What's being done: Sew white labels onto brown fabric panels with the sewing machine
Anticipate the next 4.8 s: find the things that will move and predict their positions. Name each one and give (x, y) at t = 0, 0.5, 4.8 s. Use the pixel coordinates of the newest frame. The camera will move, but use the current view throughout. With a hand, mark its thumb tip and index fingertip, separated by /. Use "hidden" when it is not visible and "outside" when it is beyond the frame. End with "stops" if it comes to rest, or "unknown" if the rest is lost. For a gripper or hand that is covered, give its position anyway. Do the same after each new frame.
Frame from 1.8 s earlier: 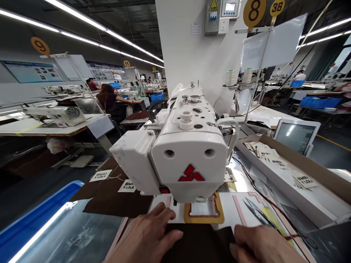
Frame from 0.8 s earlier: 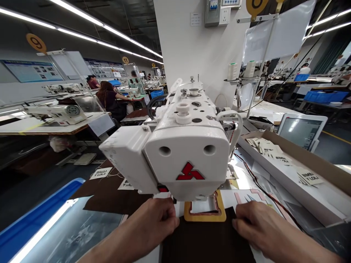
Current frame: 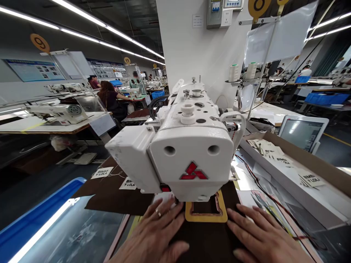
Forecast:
left hand: (183, 248)/(187, 215) (179, 234)/(184, 210) (177, 262)/(181, 240)
right hand: (237, 247)/(226, 225) (235, 212)/(224, 197) (306, 176)/(310, 178)

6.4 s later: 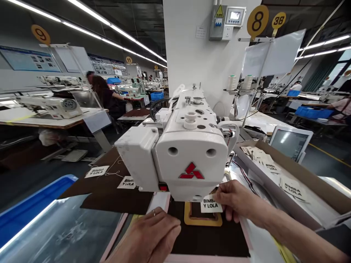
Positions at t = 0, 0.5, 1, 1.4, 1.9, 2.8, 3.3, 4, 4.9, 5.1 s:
brown fabric panel: (204, 226) (205, 228) (206, 228) (202, 230) (198, 230) (195, 229) (193, 230) (192, 229) (191, 216) (191, 215)
white BIMBA Y LOLA label: (211, 204) (202, 209) (203, 210) (198, 210) (196, 212) (194, 209) (194, 211) (195, 211) hidden hidden
left hand: (179, 228)/(184, 235) (180, 232)/(193, 221) (189, 247)/(198, 218) (186, 247)/(196, 216) (185, 242)/(192, 214) (187, 241)/(197, 215) (181, 239)/(190, 211) (180, 238)/(186, 212) (177, 216)/(179, 212) (176, 214)/(176, 213)
right hand: (213, 198)/(219, 206) (203, 204)/(213, 212) (210, 200)/(208, 204) (206, 211)/(197, 210) (204, 212)/(200, 216) (200, 246)/(194, 212) (200, 248)/(194, 213) (199, 246)/(193, 213) (199, 222)/(198, 213) (200, 220)/(198, 212)

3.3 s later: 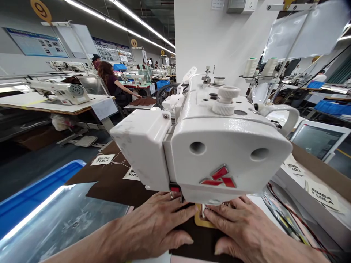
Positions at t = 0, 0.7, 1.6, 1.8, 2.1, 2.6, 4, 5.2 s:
brown fabric panel: (205, 234) (204, 232) (202, 216) (202, 215) (202, 217) (196, 226) (200, 233) (202, 230)
white BIMBA Y LOLA label: (205, 210) (206, 210) hidden hidden hidden (199, 204) (199, 211) (195, 208)
left hand: (191, 241)/(201, 211) (189, 238)/(196, 210) (186, 214)/(187, 209) (185, 212)/(185, 210) (186, 215)/(193, 203) (170, 225)/(182, 204) (191, 257)/(202, 214) (183, 255)/(202, 214)
right hand: (213, 254)/(205, 212) (211, 251)/(204, 212) (211, 223)/(209, 212) (212, 222)/(209, 211) (212, 224)/(206, 208) (219, 240)/(212, 209) (208, 255)/(202, 220) outside/(233, 235)

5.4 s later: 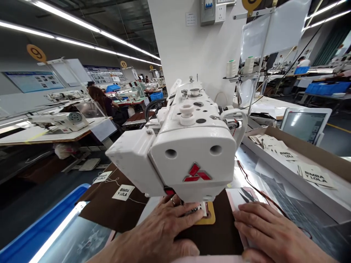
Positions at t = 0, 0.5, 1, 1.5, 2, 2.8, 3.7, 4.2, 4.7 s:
brown fabric panel: (205, 228) (203, 222) (200, 209) (200, 209) (211, 223) (210, 221) (186, 255) outside outside
white BIMBA Y LOLA label: (197, 208) (198, 207) (200, 204) (202, 201) (212, 207) (207, 206) (182, 239) (165, 262) (170, 257)
left hand: (189, 254)/(203, 213) (187, 240)/(204, 210) (188, 223)/(196, 200) (188, 228)/(194, 199) (167, 244)/(178, 224) (182, 230)/(188, 237) unknown
right hand: (243, 251)/(236, 229) (245, 247)/(239, 225) (247, 246)/(241, 222) (247, 245)/(243, 224) (255, 244)/(242, 231) (245, 235)/(237, 227) unknown

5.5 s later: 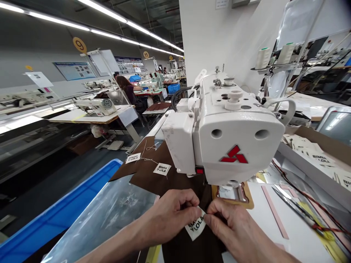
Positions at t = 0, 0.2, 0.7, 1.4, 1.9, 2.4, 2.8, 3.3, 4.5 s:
brown fabric panel: (195, 232) (194, 235) (198, 238) (192, 244) (188, 246) (186, 247) (187, 248) (187, 252) (187, 254)
white BIMBA Y LOLA label: (196, 224) (197, 224) (199, 225) (197, 230) (194, 231) (192, 231) (193, 233) stops
left hand: (201, 212)/(195, 217) (198, 211)/(193, 218) (199, 215)/(193, 220) (200, 218)/(197, 223) (198, 219)/(197, 220) (196, 217)/(196, 220) (197, 218)/(195, 222) (199, 232)/(203, 221) (199, 232)/(212, 220)
right hand: (209, 216)/(215, 228) (211, 215)/(215, 228) (207, 207)/(216, 230) (220, 227)/(224, 241) (215, 229)/(217, 243) (207, 227)/(215, 240) (212, 224)/(218, 238) (216, 228)/(216, 244) (218, 233)/(221, 245)

